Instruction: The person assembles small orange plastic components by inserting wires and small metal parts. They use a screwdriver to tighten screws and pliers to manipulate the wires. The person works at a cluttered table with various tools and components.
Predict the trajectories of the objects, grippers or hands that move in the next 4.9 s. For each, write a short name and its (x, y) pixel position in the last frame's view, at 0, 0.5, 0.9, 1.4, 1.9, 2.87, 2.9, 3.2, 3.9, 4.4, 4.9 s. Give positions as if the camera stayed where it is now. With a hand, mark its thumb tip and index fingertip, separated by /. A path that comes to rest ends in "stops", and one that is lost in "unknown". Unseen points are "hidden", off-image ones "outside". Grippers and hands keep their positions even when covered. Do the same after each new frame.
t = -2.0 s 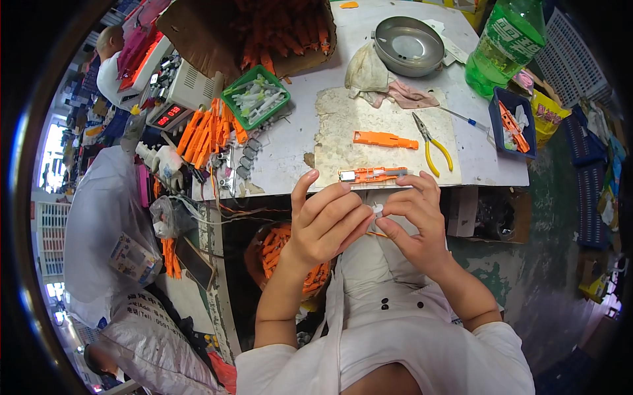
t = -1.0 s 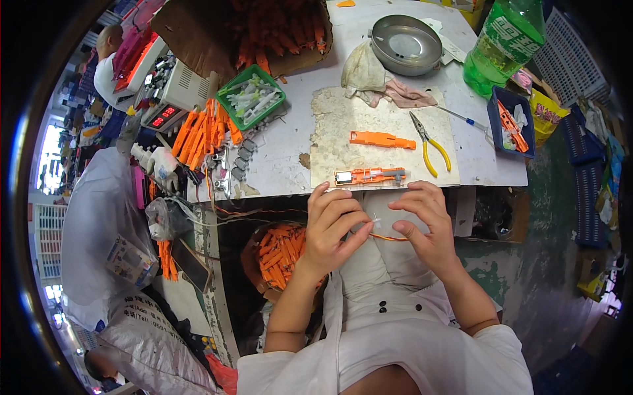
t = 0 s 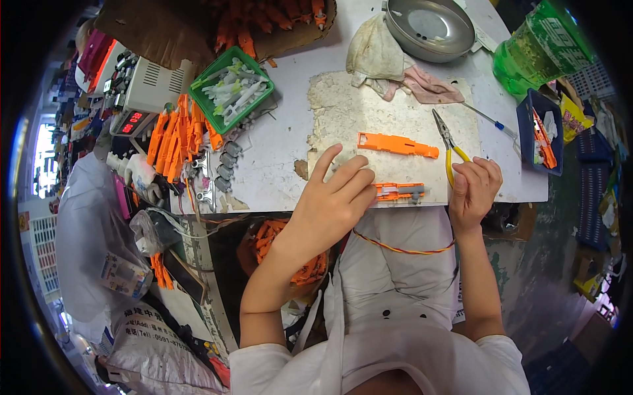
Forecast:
small white plastic gear: hidden hidden (388, 246) (409, 298) (416, 298) (417, 298) (416, 298) (419, 293) (420, 320) (411, 326) (410, 322)
thin metal pin: hidden hidden hidden (409, 286) (413, 288) (438, 280) (438, 283) (422, 287) hidden hidden hidden
left hand: (371, 201)/(369, 192) (367, 198)/(368, 187) (370, 252)/(374, 252) (397, 300)/(393, 295) (402, 301)/(401, 305) (406, 301)/(404, 297) (405, 300)/(403, 296) (408, 296)/(402, 291) (412, 326)/(415, 317) (404, 332)/(409, 325) (402, 331)/(410, 316)
right hand: (455, 172)/(456, 166) (384, 201)/(390, 181) (385, 260)/(396, 234) (399, 305)/(407, 293) (397, 304)/(404, 291) (435, 276)/(427, 277) (439, 276)/(432, 276) (423, 298)/(429, 288) (424, 317)/(432, 314) (416, 324)/(423, 319) (415, 322)/(424, 314)

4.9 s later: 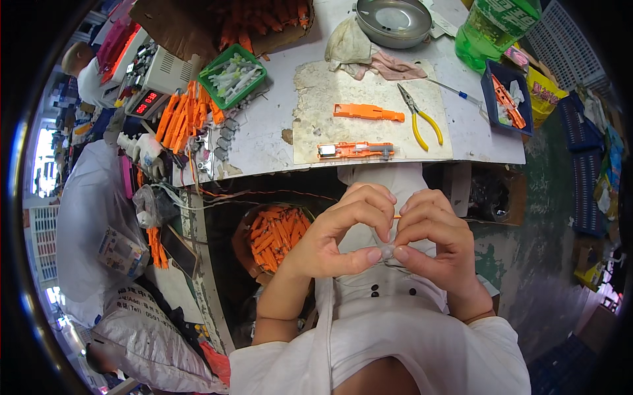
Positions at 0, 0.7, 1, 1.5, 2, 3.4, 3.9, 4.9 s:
left hand: (379, 261)/(383, 242) (338, 203)/(331, 190) (317, 176)/(312, 162) (315, 148)/(311, 141) (316, 137)/(309, 131) (340, 153)/(337, 146) stops
right hand: (392, 255)/(399, 244) (532, 110)/(536, 110) (519, 125)/(521, 127) (449, 172)/(455, 172) (422, 166)/(429, 165) (422, 177)/(428, 177) stops

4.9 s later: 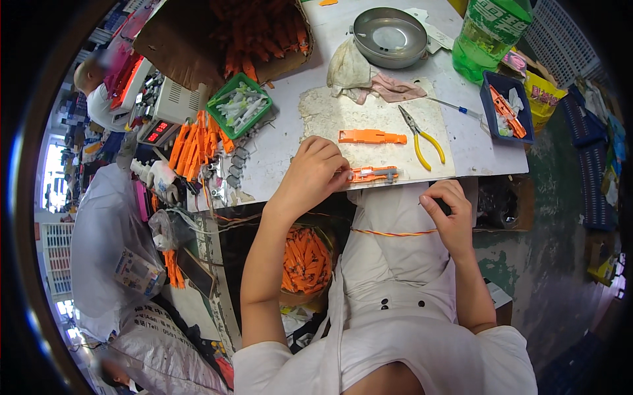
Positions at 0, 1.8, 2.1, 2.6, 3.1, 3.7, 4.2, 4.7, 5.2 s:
thin metal pin: (419, 203) (417, 205) (416, 206) (417, 206) (402, 224) (400, 226) (430, 211) stops
left hand: (345, 174)/(343, 168) (345, 177)/(346, 170) (345, 178)/(344, 170) (344, 175)/(345, 169) (371, 209)/(372, 204) (371, 209)/(372, 203) (342, 177)/(343, 171) stops
right hand: (422, 199)/(428, 199) (420, 202)/(426, 200) (420, 203)/(425, 201) (420, 202)/(425, 202) (405, 220)/(401, 215) (402, 223)/(397, 216) (434, 205)/(432, 204) stops

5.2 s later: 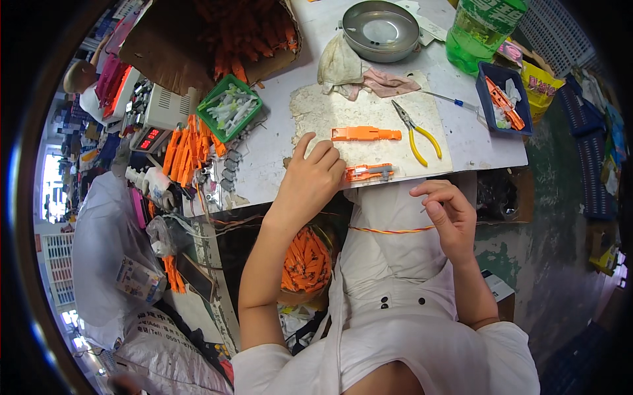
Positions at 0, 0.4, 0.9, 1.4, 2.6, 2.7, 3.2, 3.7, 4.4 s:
left hand: (338, 174)/(337, 169) (336, 171)/(336, 166) (337, 174)/(337, 167) (338, 172)/(334, 167) (220, 114)/(216, 110) (221, 111)/(216, 108) (266, 149)/(264, 153) (367, 241)/(361, 246) (394, 315)/(392, 317)
right hand: (426, 204)/(424, 204) (425, 204)/(423, 203) (421, 204)/(418, 202) (419, 205)/(417, 203) (426, 198)/(428, 200) (422, 199)/(425, 201) (401, 195)/(401, 194) (376, 229)/(375, 225) (401, 322)/(404, 313)

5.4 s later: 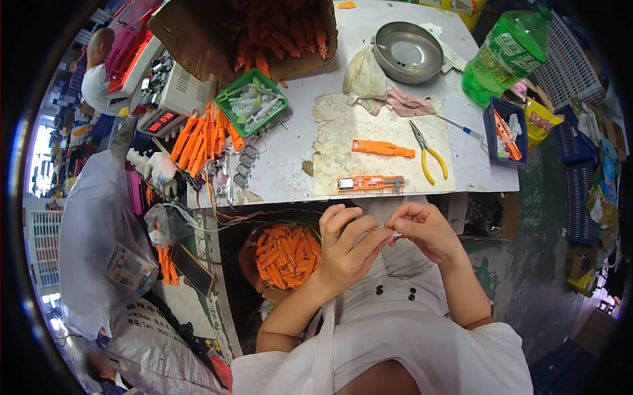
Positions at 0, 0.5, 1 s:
left hand: (385, 238)/(384, 234) (359, 193)/(359, 187) (362, 189)/(363, 183)

